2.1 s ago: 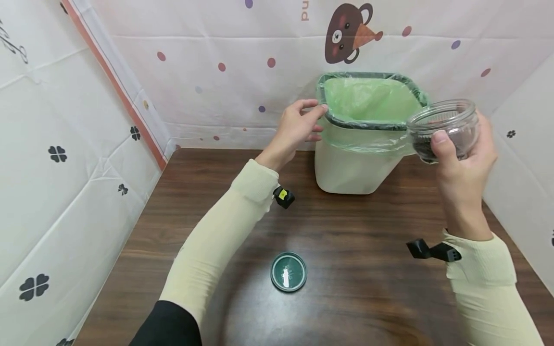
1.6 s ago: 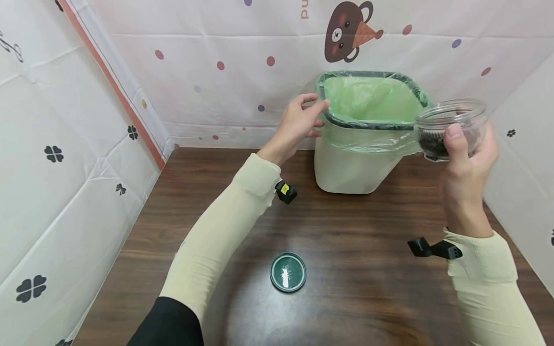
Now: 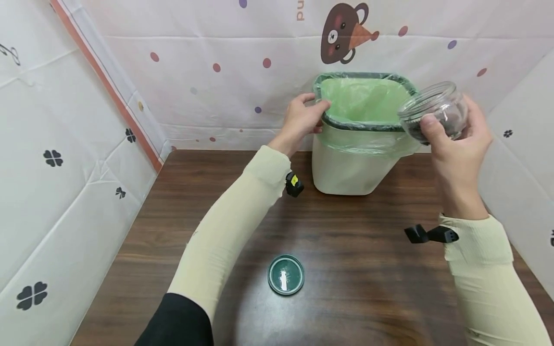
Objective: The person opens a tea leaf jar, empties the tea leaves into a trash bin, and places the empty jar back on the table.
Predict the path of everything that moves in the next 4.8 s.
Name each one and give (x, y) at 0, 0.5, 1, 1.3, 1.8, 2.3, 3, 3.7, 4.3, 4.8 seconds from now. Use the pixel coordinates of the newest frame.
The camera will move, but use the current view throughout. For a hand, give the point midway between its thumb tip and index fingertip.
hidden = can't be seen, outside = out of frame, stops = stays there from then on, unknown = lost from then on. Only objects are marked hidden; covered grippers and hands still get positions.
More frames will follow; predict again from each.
clear glass jar: (434, 113) (432, 109) (428, 106) (427, 106) (433, 99) (433, 95) (427, 94) (426, 93) (424, 92) (422, 89)
right hand: (441, 103) (439, 96) (435, 96) (432, 97) (438, 88) (439, 84) (431, 85) (427, 84) (424, 84) (419, 82)

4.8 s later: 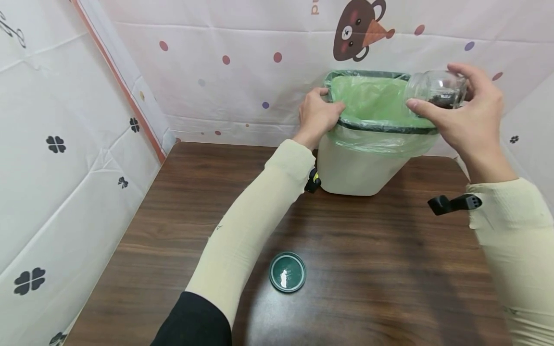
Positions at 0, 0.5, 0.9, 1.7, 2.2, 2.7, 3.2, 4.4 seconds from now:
clear glass jar: (437, 92) (433, 90) (429, 91) (423, 91) (420, 90) (419, 88) (412, 90) (411, 92)
right hand: (435, 84) (431, 83) (427, 81) (421, 80) (416, 80) (416, 79) (411, 80) (408, 82)

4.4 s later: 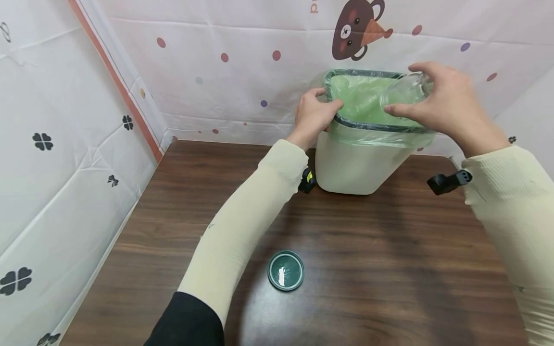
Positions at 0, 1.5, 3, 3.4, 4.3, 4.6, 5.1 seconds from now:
clear glass jar: (407, 93) (427, 99) (434, 118) (432, 128) (420, 143) (416, 147) (407, 153)
left hand: (335, 93) (334, 93) (330, 95) (329, 96) stops
right hand: (405, 84) (428, 91) (437, 106) (430, 118) (422, 133) (418, 137) (409, 145)

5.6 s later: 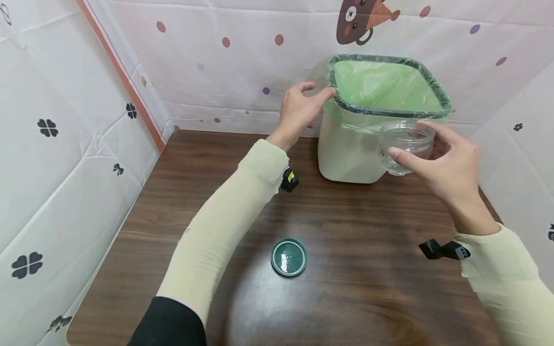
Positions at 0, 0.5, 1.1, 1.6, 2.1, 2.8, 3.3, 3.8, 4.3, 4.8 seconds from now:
clear glass jar: (406, 146) (401, 156) (392, 170) (388, 178) (384, 183) (379, 193) (374, 200) (370, 206) (364, 214) (357, 220)
left hand: (327, 84) (328, 83) (327, 83) (329, 83) (325, 85) (323, 87) (320, 90) (317, 93) (317, 95) (315, 97)
right hand: (408, 140) (405, 148) (396, 161) (393, 170) (390, 176) (385, 187) (378, 194) (374, 203) (368, 211) (361, 217)

